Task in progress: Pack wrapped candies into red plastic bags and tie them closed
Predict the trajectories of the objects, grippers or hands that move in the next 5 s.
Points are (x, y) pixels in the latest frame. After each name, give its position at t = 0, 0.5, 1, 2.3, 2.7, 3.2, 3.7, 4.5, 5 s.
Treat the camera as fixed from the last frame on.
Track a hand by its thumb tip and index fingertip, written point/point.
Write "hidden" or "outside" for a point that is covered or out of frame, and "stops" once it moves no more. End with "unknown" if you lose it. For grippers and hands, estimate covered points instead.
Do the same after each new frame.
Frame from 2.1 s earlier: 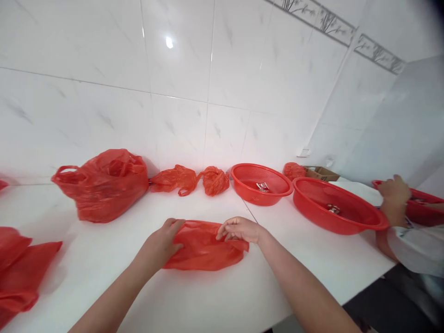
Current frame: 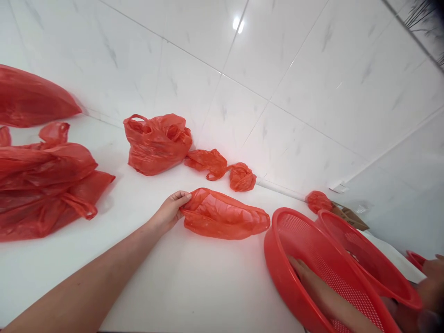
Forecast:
red plastic bag: (223, 216) (221, 211) (217, 217) (220, 212) (221, 212) (220, 212) (219, 211) (210, 212) (218, 211)
handful of wrapped candies: (309, 251) (304, 226) (226, 203) (219, 207) stops
left hand: (193, 195)/(189, 199) (194, 197)/(190, 201) (197, 202)/(195, 202) (198, 206)/(194, 204) (198, 205)/(194, 204) (199, 206)/(195, 205) (199, 207)/(197, 204) (194, 202)/(193, 198) (195, 203)/(194, 198)

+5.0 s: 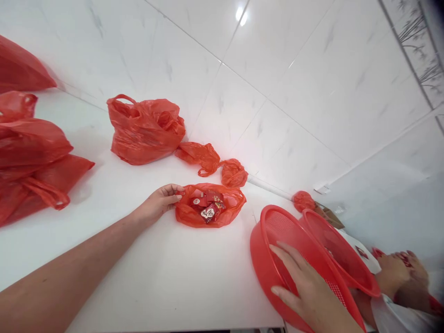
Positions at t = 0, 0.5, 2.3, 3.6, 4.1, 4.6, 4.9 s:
red plastic bag: (209, 206) (209, 206) (230, 232) (209, 198) (211, 216) (210, 220) (202, 213)
red plastic colander basket: (302, 268) (287, 245) (281, 197) stops
left hand: (184, 196)/(184, 192) (184, 197)/(184, 192) (220, 153)/(214, 136) (190, 189)/(192, 183) (202, 196)/(203, 196) (196, 192)/(195, 198) (191, 186)/(190, 195)
right hand: (282, 282)/(273, 249) (280, 268)/(258, 234) (308, 216)/(302, 203) (237, 195)/(227, 194) (233, 199)/(226, 198) (225, 200)/(219, 197) (221, 191)/(220, 205)

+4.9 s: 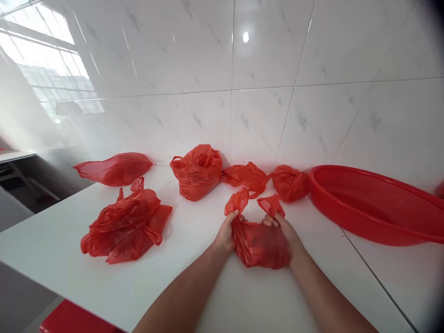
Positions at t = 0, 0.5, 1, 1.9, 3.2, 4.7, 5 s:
red plastic bag: (259, 240) (258, 249) (261, 251) (259, 251) (262, 254) (279, 259) (200, 219)
right hand: (274, 210)/(278, 228) (266, 217)/(258, 211) (267, 216)/(269, 230) (264, 226)/(264, 222) (267, 230)/(258, 219) (288, 219)/(284, 216) (285, 220)/(282, 217)

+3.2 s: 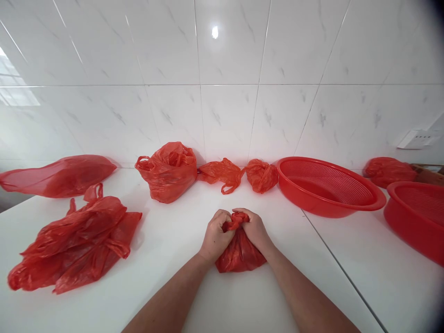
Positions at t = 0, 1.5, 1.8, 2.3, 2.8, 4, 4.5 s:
red plastic bag: (239, 245) (253, 247) (174, 222) (113, 232) stops
red plastic bag: (221, 173) (221, 173) (221, 173) (221, 173) (221, 173) (219, 169) (229, 185)
left hand: (232, 226)/(230, 230) (234, 244)/(240, 234) (145, 228)/(155, 216) (119, 243)/(104, 226) (197, 239)/(196, 219) unknown
right hand: (241, 222)/(233, 213) (259, 209)/(257, 207) (257, 210)/(255, 208) (254, 215)/(250, 212) (236, 211)/(233, 203) (228, 198)/(228, 201) (238, 220)/(234, 221)

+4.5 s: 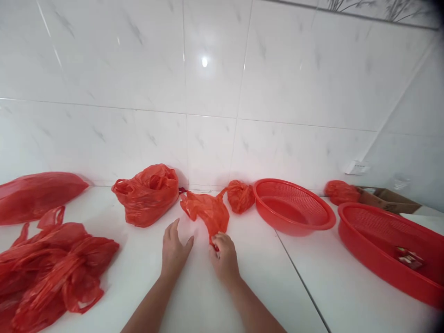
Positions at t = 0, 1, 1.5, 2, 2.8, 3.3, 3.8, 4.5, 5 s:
red plastic bag: (207, 212) (243, 279) (229, 284) (220, 298) (218, 260) (211, 245) (211, 247) (210, 247) (202, 254)
red plastic colander basket: (395, 250) (395, 250) (395, 250) (395, 250) (395, 250) (395, 250) (427, 256) (329, 208) (243, 217)
left hand: (191, 235)/(180, 220) (213, 284)/(204, 300) (172, 251)/(170, 259) (194, 280)/(208, 263) (196, 263)/(197, 253) (194, 254)/(193, 249) (193, 254)/(193, 251) stops
right hand: (215, 244)/(211, 246) (236, 292)/(225, 274) unknown

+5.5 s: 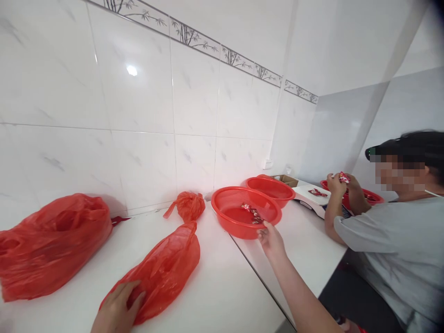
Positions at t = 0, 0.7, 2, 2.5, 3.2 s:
red plastic bag: (160, 271) (167, 271) (182, 294) (179, 291) (183, 289)
red plastic colander basket: (246, 211) (272, 232) stops
left hand: (141, 291)/(140, 286) (126, 292)/(110, 282) (159, 320)/(171, 277) (142, 288)/(128, 275) (135, 284)/(132, 283)
right hand: (262, 221)/(264, 223) (220, 280)/(219, 286) (200, 303)/(194, 260) (201, 290)/(196, 259) (262, 275)/(261, 271)

